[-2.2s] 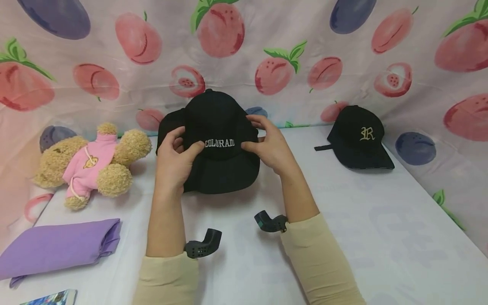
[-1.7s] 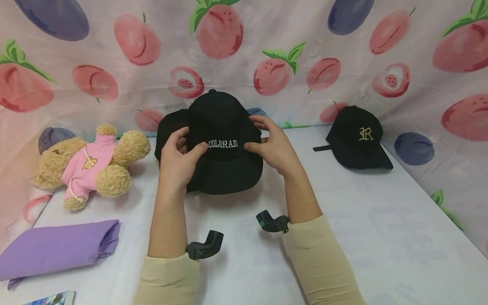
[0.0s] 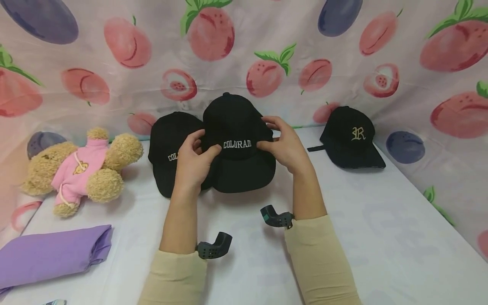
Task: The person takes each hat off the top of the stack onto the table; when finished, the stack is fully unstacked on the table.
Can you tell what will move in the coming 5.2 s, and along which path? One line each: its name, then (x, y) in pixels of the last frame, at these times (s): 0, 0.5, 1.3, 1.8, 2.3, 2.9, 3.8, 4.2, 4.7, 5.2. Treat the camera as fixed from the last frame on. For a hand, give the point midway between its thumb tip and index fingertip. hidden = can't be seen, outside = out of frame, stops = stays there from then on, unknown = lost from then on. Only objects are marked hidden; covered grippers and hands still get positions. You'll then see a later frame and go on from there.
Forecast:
black cap with white COLORADO lettering: (237, 142) (245, 144) (252, 146) (257, 147) (260, 150) (268, 152) (285, 150) (290, 150) (297, 149) (301, 147)
left hand: (213, 138) (222, 140) (232, 140) (238, 142) (242, 144) (250, 147) (266, 147) (270, 148) (277, 147) (283, 147)
right hand: (261, 131) (268, 131) (274, 136) (278, 138) (282, 141) (289, 144) (305, 141) (310, 139) (316, 138) (323, 137)

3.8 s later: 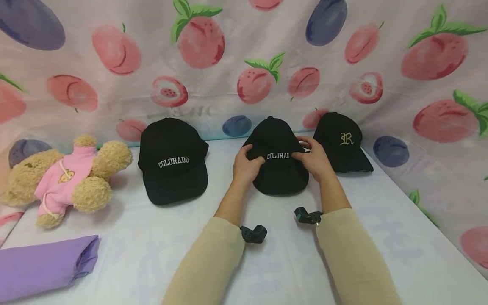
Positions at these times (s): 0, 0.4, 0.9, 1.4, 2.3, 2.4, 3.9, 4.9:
black cap with white COLORADO lettering: (276, 155) (280, 155) (286, 154) (291, 152) (291, 149) (291, 149) (289, 144) (289, 143)
left hand: (257, 152) (261, 153) (268, 152) (274, 152) (280, 170) (280, 170) (278, 168) (269, 161)
right hand: (296, 146) (300, 144) (306, 142) (313, 142) (311, 140) (310, 140) (300, 141) (304, 139)

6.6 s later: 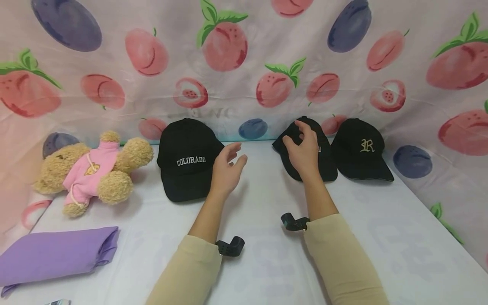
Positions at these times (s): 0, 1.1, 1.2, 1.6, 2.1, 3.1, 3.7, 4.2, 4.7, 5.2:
left hand: (244, 149) (226, 141) (222, 140) (212, 137) (190, 137) (169, 155) (167, 163) stops
right hand: (292, 129) (254, 133) (252, 132) (245, 132) (231, 136) (220, 154) (216, 160) (219, 158) (215, 160) (216, 161)

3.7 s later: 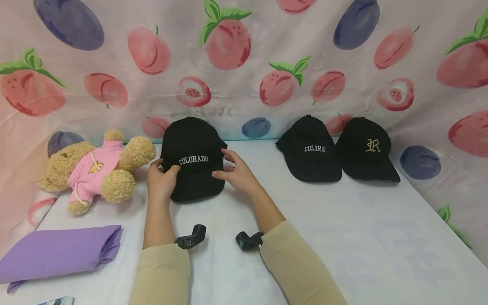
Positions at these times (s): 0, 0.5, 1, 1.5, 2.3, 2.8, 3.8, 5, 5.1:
black cap with white COLORADO lettering: (194, 158) (193, 159) (193, 160) (192, 160) (195, 155) (201, 151) (213, 147) (236, 147) (239, 147)
left hand: (170, 162) (171, 164) (173, 164) (173, 163) (176, 156) (181, 152) (193, 148) (217, 149) (219, 150)
right hand: (219, 160) (221, 158) (218, 159) (219, 161) (223, 155) (229, 150) (240, 146) (262, 146) (264, 147)

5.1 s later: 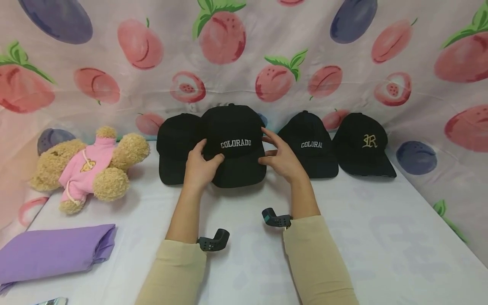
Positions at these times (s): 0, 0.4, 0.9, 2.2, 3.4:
black cap with white COLORADO lettering: (235, 144) (243, 144) (251, 146) stops
left hand: (214, 147) (223, 149) (233, 154) (237, 160) (240, 163)
right hand: (261, 143) (269, 145) (276, 147) (270, 150) (263, 159)

